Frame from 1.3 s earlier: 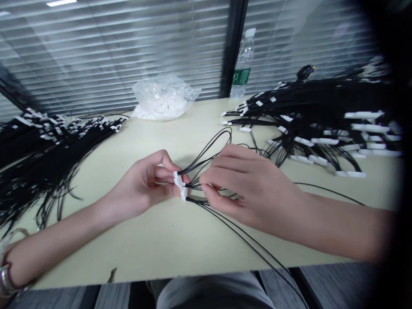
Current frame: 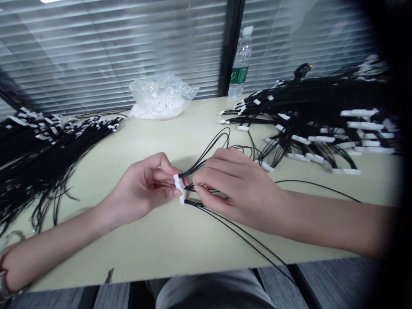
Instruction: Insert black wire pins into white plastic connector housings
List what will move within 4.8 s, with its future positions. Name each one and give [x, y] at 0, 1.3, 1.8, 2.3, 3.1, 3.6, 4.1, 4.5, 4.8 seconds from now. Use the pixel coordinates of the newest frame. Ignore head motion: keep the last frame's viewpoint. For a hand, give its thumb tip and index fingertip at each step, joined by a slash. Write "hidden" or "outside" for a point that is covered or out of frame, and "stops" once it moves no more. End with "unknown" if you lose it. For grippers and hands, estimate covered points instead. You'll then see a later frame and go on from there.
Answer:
black wire harness with white connectors: [190, 185] [190, 173] [188, 168] [188, 167] [184, 160] [190, 173] [190, 177] stops
left hand: [182, 192]/[176, 182] [175, 182]/[164, 171] [174, 181]/[163, 171] [174, 176]/[162, 170] [170, 171]/[158, 162] [178, 181]/[166, 170] [179, 185]/[169, 173] stops
right hand: [199, 187]/[200, 189] [217, 165]/[213, 164] [204, 192]/[218, 200] [205, 181]/[214, 188] [302, 53]/[279, 52] [210, 170]/[209, 172] [200, 179]/[200, 181] stops

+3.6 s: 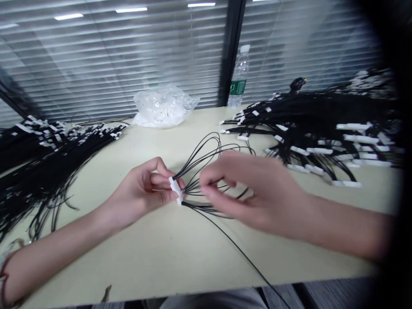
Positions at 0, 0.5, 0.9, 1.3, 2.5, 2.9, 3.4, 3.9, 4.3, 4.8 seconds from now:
black wire harness with white connectors: [192, 185] [192, 188] [191, 189] [191, 189] [191, 180] [191, 176] stops
left hand: [179, 192]/[168, 181] [180, 196]/[170, 184] [181, 196]/[171, 185] [181, 197]/[171, 186] [177, 191]/[165, 181] [176, 188]/[164, 179] [174, 183]/[161, 173] [177, 186]/[163, 174] [177, 186]/[164, 174] [175, 184]/[162, 172]
right hand: [212, 183]/[211, 185] [202, 191]/[202, 193] [202, 191]/[201, 192] [202, 189]/[202, 193] [216, 155]/[226, 152] [223, 136]/[223, 146] [225, 186]/[224, 200] [209, 200]/[202, 201] [208, 199]/[209, 205] [212, 202]/[204, 203]

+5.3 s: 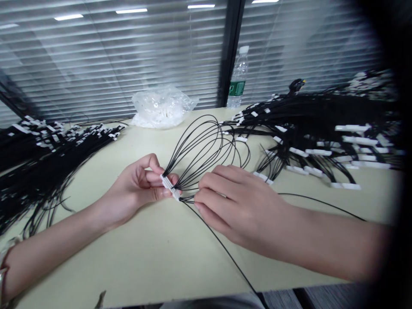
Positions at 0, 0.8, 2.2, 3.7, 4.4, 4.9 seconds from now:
black wire harness with white connectors: [188, 178] [186, 174] [190, 183] [191, 188] stops
left hand: [172, 190]/[158, 176] [172, 186]/[159, 174] [176, 196]/[163, 180] [179, 198]/[173, 186] stops
right hand: [206, 203]/[206, 206] [292, 67]/[265, 58] [222, 180]/[220, 189] [209, 193]/[204, 198] [201, 194]/[201, 195] [203, 193]/[200, 195]

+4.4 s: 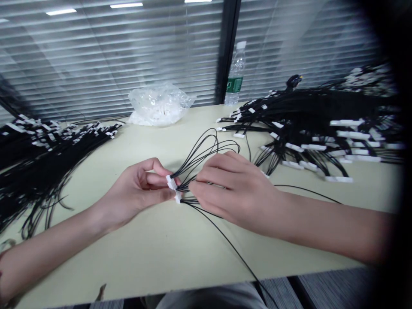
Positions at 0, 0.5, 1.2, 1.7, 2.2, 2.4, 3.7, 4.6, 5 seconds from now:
black wire harness with white connectors: [187, 183] [187, 184] [188, 178] [187, 175] [187, 174] [187, 176] stops
right hand: [198, 188]/[198, 190] [200, 187]/[197, 190] [214, 199]/[207, 213] [234, 120]/[221, 126] [215, 158]/[212, 158] [212, 180]/[210, 181] [223, 172]/[221, 176] [216, 172]/[218, 176] [203, 182]/[199, 182]

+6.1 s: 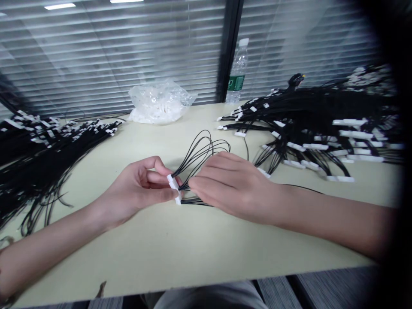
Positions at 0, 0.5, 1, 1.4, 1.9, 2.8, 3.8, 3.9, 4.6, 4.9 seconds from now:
black wire harness with white connectors: [189, 180] [187, 173] [177, 155] [172, 146] [162, 137] [163, 140] [181, 163] stops
left hand: [177, 194]/[169, 181] [173, 182]/[163, 168] [159, 169]/[149, 156] [155, 165]/[143, 152] [148, 158]/[142, 145] [151, 159]/[143, 149] [166, 182]/[153, 164] [166, 179]/[154, 163] [165, 181]/[153, 163] [165, 183]/[153, 164]
right hand: [198, 187]/[197, 187] [207, 168]/[206, 166] [246, 119]/[253, 122] [225, 171]/[221, 171] [226, 154]/[194, 141] outside [219, 169]/[218, 174] [218, 168]/[219, 175] [220, 167]/[221, 176] [219, 173]/[222, 181]

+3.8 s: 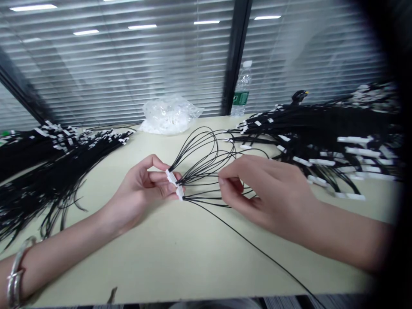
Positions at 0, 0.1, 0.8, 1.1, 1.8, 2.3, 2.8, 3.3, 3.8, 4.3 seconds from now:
black wire harness with white connectors: [192, 174] [192, 174] [192, 174] [192, 174] [193, 175] [193, 176] [194, 181] [194, 183] [195, 185] [195, 191]
left hand: [177, 191]/[166, 174] [177, 189]/[167, 173] [177, 190]/[166, 173] [176, 193]/[166, 174] [176, 189]/[166, 175] [177, 189]/[166, 174] [179, 189]/[168, 176] [179, 192]/[169, 178] [181, 193]/[172, 179] [187, 198]/[179, 184]
right hand: [228, 181]/[227, 186] [227, 181]/[227, 188] [229, 180]/[230, 188] [228, 185]/[230, 193] [230, 183]/[229, 189] [230, 185]/[228, 191] [229, 184]/[227, 191] [231, 185]/[230, 194] [225, 187]/[225, 193] [217, 198]/[210, 199]

